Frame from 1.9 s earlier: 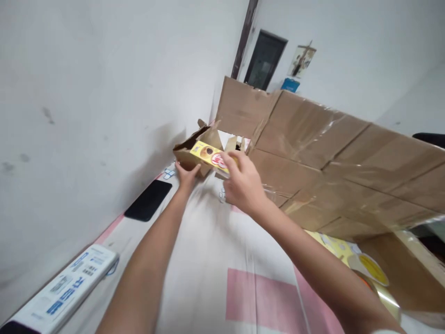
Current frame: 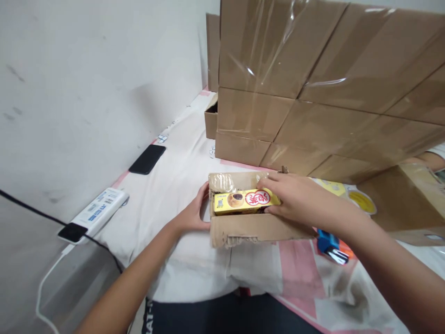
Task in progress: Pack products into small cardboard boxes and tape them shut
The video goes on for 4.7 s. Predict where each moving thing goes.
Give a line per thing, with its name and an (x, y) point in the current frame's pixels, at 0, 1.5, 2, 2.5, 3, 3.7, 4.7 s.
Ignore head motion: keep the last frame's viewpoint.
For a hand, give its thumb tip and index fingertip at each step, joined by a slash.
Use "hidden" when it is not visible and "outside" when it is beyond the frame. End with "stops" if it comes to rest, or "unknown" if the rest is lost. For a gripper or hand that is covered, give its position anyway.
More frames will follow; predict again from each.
yellow cookie carton: (247, 200) (253, 191) (255, 193) (253, 193) (264, 198) (268, 213) (271, 231)
small taped cardboard box: (257, 215) (257, 210) (251, 207) (250, 202) (257, 213) (258, 230) (259, 246)
left hand: (216, 231)/(211, 181) (218, 226)/(211, 179) (216, 226)/(211, 181) (219, 228)/(214, 179) (220, 221)/(217, 178) (213, 226)/(212, 187) (216, 198)/(222, 192)
right hand: (269, 204)/(261, 194) (267, 193)/(259, 185) (269, 196)/(261, 187) (273, 193)/(264, 185) (308, 202)/(297, 197) (308, 212)/(306, 192) (309, 250)/(313, 199)

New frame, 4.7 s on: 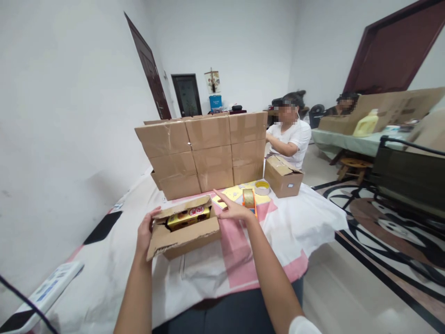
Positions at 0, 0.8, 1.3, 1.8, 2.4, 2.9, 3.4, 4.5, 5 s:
small taped cardboard box: (186, 230) (188, 229) (189, 229) (189, 221) stops
orange and blue tape dispenser: (250, 201) (250, 201) (250, 201) (250, 207) (241, 219) (241, 218) (239, 213) (240, 215) (242, 211)
left hand: (151, 213)/(161, 212) (153, 223)/(160, 217) (176, 231)/(172, 220) (186, 225)/(193, 214) (239, 215)/(230, 197) (239, 223)/(225, 197) (243, 226)/(240, 234) (238, 239)/(241, 244) (219, 238)/(216, 230)
right hand: (217, 218)/(212, 191) (206, 212)/(207, 191) (208, 211)/(205, 192) (250, 189)/(250, 192) (242, 205)/(235, 205) (251, 211)/(235, 207) unknown

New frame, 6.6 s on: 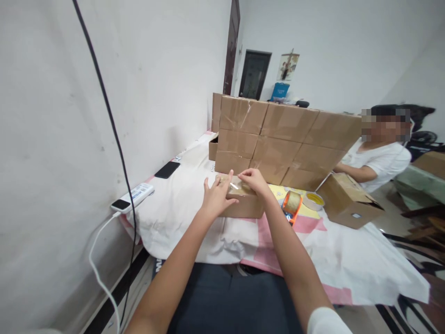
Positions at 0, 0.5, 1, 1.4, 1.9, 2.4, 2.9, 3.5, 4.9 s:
small taped cardboard box: (240, 198) (239, 198) (240, 196) (232, 183) (230, 179) (232, 177) (233, 179) (234, 182) (226, 180)
small white label sticker: hidden hidden hidden hidden hidden hidden (275, 176) (260, 182) (243, 187)
left hand: (237, 199)/(233, 172) (234, 202)/(238, 190) (231, 199)/(236, 187) (223, 186)/(226, 180) (221, 186)/(228, 177) (225, 179)/(229, 171) (230, 173)/(231, 169) (224, 173)/(228, 169) (215, 167)/(219, 164)

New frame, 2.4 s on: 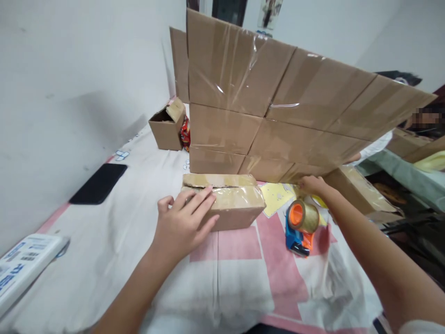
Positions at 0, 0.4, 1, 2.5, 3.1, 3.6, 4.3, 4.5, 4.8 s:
small taped cardboard box: (224, 201) (226, 202) (227, 203) (212, 200) (210, 191) (208, 190) (213, 187) stops
small white label sticker: hidden (290, 189) (264, 195) (241, 211) (234, 208) (234, 207) (236, 211) stops
left hand: (214, 212)/(219, 195) (221, 199)/(221, 187) (209, 196)/(215, 187) (189, 183)/(197, 173) (227, 215)/(219, 197) (227, 212)/(227, 200) (232, 212)/(234, 208) stops
right hand: (302, 188)/(301, 189) (289, 188)/(291, 196) (266, 195)/(262, 201) (248, 215)/(241, 211) (241, 220)/(233, 208) (241, 215)/(239, 198) (235, 207)/(240, 201) (235, 209)/(239, 198) (235, 210)/(237, 195)

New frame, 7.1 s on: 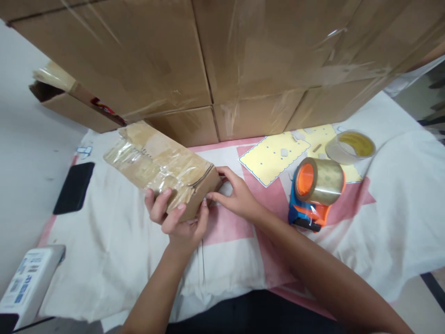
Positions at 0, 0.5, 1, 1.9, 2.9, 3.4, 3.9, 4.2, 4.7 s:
small taped cardboard box: (164, 173) (164, 173) (164, 172) (168, 168) outside outside outside stops
small brown cardboard box: (71, 99) (71, 99) (71, 99) (71, 99) (71, 99) (71, 99) (71, 99) (71, 99) (82, 95)
red snack packet: (106, 109) (106, 109) (106, 109) (106, 109) (106, 109) (106, 109) (106, 109) (106, 109) (93, 86)
left hand: (203, 201)/(186, 209) (205, 201)/(184, 208) (205, 202)/(179, 203) (204, 203)/(179, 204) outside outside (196, 176)/(201, 179) (86, 132)/(71, 132) (88, 116)/(82, 114)
right hand: (207, 195)/(209, 174) (207, 198)/(206, 169) (207, 197)/(205, 171) (206, 197)/(205, 180) outside (433, 178)/outside outside (128, 170)/(127, 172) (102, 109)/(101, 101)

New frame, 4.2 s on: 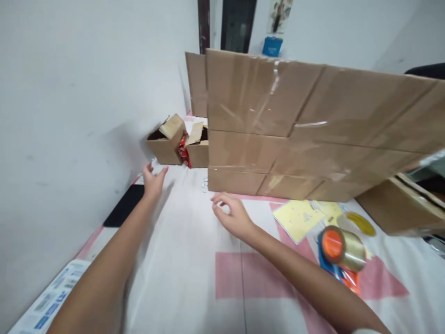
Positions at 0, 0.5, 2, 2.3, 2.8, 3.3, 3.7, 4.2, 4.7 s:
small brown cardboard box: (167, 142) (169, 142) hidden (258, 298) (268, 329) (251, 270) (252, 267) (263, 274) (265, 274)
red snack packet: (184, 149) (182, 141) (424, 264) (417, 296) (399, 316) (275, 257) (258, 251) (244, 246) (256, 260)
left hand: (168, 166)/(155, 163) (163, 154)/(158, 151) unknown
right hand: (214, 205)/(213, 206) (179, 154)/(181, 149) outside outside outside (348, 270)/(333, 255) (286, 284)/(280, 238) (273, 262)/(253, 232) (291, 272)/(284, 267)

